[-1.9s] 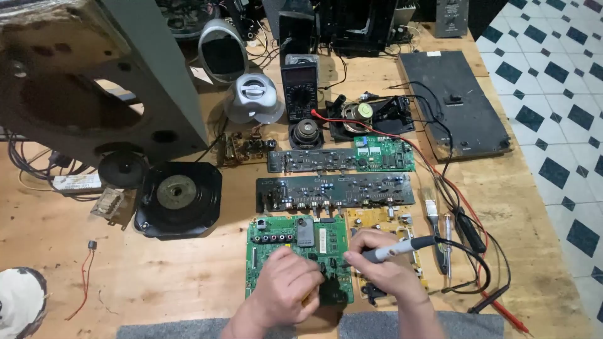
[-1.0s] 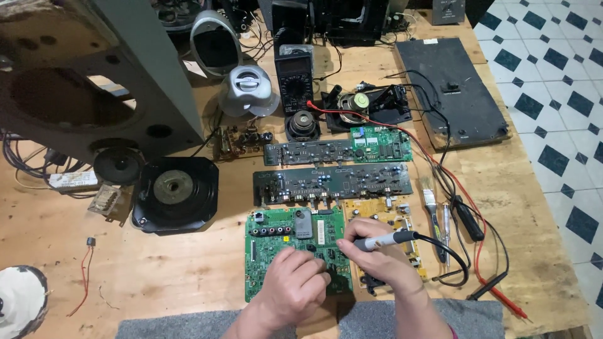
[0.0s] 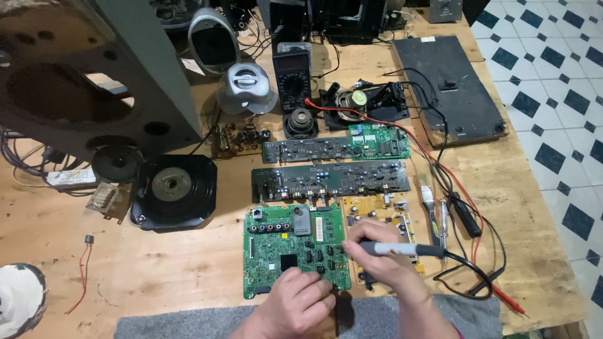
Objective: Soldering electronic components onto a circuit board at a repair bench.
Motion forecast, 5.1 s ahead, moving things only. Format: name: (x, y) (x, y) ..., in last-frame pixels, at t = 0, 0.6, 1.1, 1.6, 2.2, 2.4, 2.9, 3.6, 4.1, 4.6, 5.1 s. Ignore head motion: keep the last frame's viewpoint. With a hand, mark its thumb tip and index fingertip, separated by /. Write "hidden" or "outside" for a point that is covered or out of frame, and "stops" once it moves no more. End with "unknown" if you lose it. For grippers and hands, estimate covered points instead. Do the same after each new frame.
left hand: (339, 300)/(332, 299) (333, 302)/(326, 300) (333, 294)/(328, 296) (331, 293)/(329, 294) (329, 290)/(328, 291) (329, 288)/(328, 291) (325, 292)/(327, 292) (320, 286)/(323, 287) (317, 288)/(323, 288) (324, 292)/(324, 291) (326, 293)/(325, 291)

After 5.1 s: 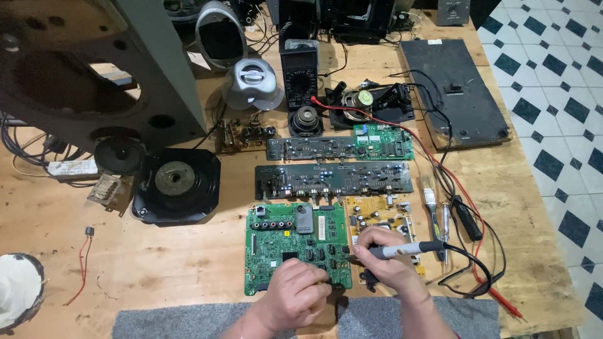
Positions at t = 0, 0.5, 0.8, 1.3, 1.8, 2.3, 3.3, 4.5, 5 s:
grey soldering iron: (396, 250) (393, 251) (394, 250) (393, 251) (393, 251) (392, 252) (387, 255) (378, 261) (379, 261)
yellow solder wire spool: hidden hidden hidden hidden (311, 297) (284, 273) stops
left hand: (328, 291)/(327, 289) (322, 288)/(329, 288) (329, 291)/(328, 289) (327, 290)/(328, 288) (321, 289)/(323, 287) (299, 266)/(299, 265) (295, 264)/(296, 265) stops
right hand: (353, 246)/(362, 256) (353, 245)/(361, 256) (352, 247)/(361, 257) (353, 247)/(361, 256) (352, 247)/(360, 257) (347, 249)/(351, 254) (341, 252)/(346, 258) (334, 258)/(340, 263) (334, 257)/(340, 263)

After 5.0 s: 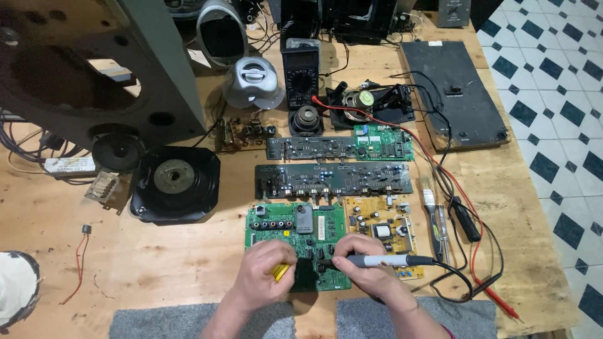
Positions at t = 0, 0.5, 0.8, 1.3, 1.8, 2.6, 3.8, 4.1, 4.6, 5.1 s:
grey soldering iron: (378, 261) (379, 262) (390, 268) (388, 265) (385, 268) (370, 299) (375, 283) (376, 280) stops
yellow solder wire spool: (280, 271) (278, 271) (276, 271) (282, 273) (288, 281) (291, 282) (289, 285) (288, 285) (291, 286) (286, 284)
left hand: (290, 264)/(292, 267) (291, 263)/(292, 265) (289, 264)/(290, 266) (294, 265)/(296, 269) (301, 275)/(301, 275) (303, 275)/(304, 276) (302, 278)/(301, 281) (302, 279)/(302, 279) (304, 282)/(305, 280) (300, 281)/(300, 280)
right hand: (334, 258)/(339, 263) (334, 257)/(339, 262) (342, 262)/(344, 265) (341, 259)/(343, 263) (340, 260)/(349, 270) (327, 282)/(336, 286) (330, 275)/(340, 280) (332, 275)/(340, 281) (332, 272)/(342, 280) (330, 280)/(339, 283)

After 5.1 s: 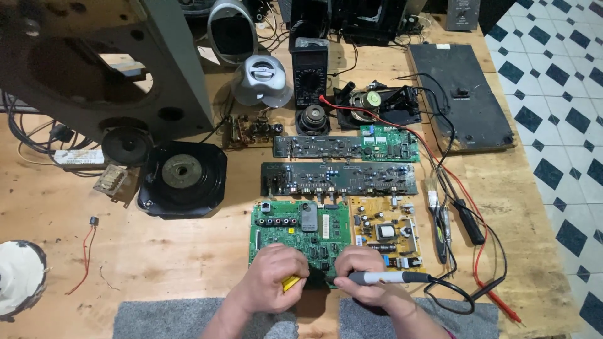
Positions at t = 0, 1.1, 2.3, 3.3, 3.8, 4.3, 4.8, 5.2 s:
grey soldering iron: (379, 277) (379, 273) (382, 273) (393, 265) (390, 266) (380, 238) (372, 237) (373, 239)
yellow solder wire spool: (290, 282) (293, 280) (275, 266) (275, 260) (275, 260) (268, 253) (276, 256) (272, 255)
left hand: (304, 279)/(304, 278) (307, 276)/(307, 276) (286, 260)/(288, 260) (286, 253)/(288, 253) (287, 252)/(288, 253) (281, 244)/(282, 242) (288, 249)/(288, 246) (282, 247)/(282, 244)
right hand: (334, 279)/(342, 282) (335, 275)/(345, 280) (337, 265)/(338, 268) (347, 257)/(345, 258) (344, 259)/(343, 257) (338, 234)/(342, 227) (334, 233)/(339, 231) (334, 236)/(339, 234)

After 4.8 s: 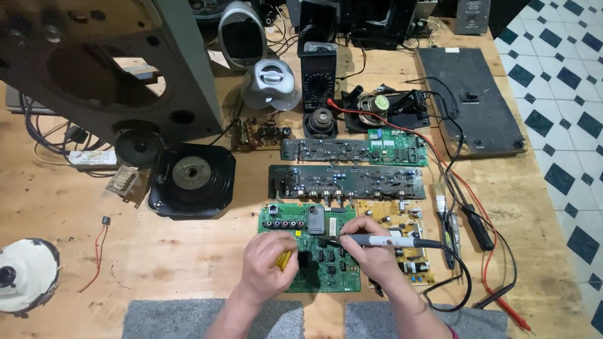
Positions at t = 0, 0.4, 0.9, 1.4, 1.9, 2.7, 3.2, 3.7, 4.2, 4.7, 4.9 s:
grey soldering iron: (380, 241) (380, 243) (376, 247) (369, 257) (373, 256) (352, 278) (367, 265) (358, 261) (339, 272) (335, 277) (335, 276)
yellow solder wire spool: (284, 259) (279, 257) (280, 258) (277, 255) (276, 258) (292, 264) (275, 257) (268, 239) stops
left hand: (295, 252)/(296, 249) (289, 250)/(290, 247) (290, 250)/(291, 248) (287, 247)/(286, 245) (288, 248)/(286, 245) (300, 250)/(299, 248) (287, 247)/(284, 242) (281, 229)/(278, 228) stops
right hand: (341, 236)/(346, 235) (341, 239)/(346, 237) (337, 242)/(342, 238) (329, 249)/(333, 244) (333, 246)/(335, 240) (319, 257)/(320, 251) (328, 253)/(329, 243) (330, 244)/(330, 232) (320, 251)/(317, 241) stops

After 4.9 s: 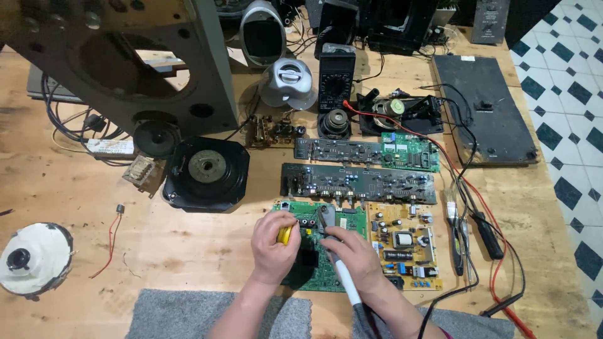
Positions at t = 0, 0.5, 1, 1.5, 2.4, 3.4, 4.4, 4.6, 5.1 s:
grey soldering iron: (344, 276) (376, 240) (375, 237) (363, 218) (361, 220) (355, 234) (354, 236) stops
yellow solder wire spool: (284, 234) (271, 232) (273, 233) (263, 232) (258, 232) (256, 242) (265, 241) (265, 241) (260, 241)
left hand: (295, 224)/(293, 224) (284, 223)/(283, 222) (285, 224)/(283, 225) (276, 224)/(276, 224) (270, 222)/(269, 222) (270, 233)/(270, 233) (279, 234)/(277, 234) (278, 233)/(276, 234) (272, 233)/(272, 234)
right hand: (327, 249)/(324, 239) (345, 235)/(344, 226) (345, 231)/(343, 223) (335, 217)/(332, 211) (330, 220)/(327, 214) (323, 233)/(323, 229) (324, 232)/(324, 228) (323, 232)/(324, 230) (319, 236)/(320, 231)

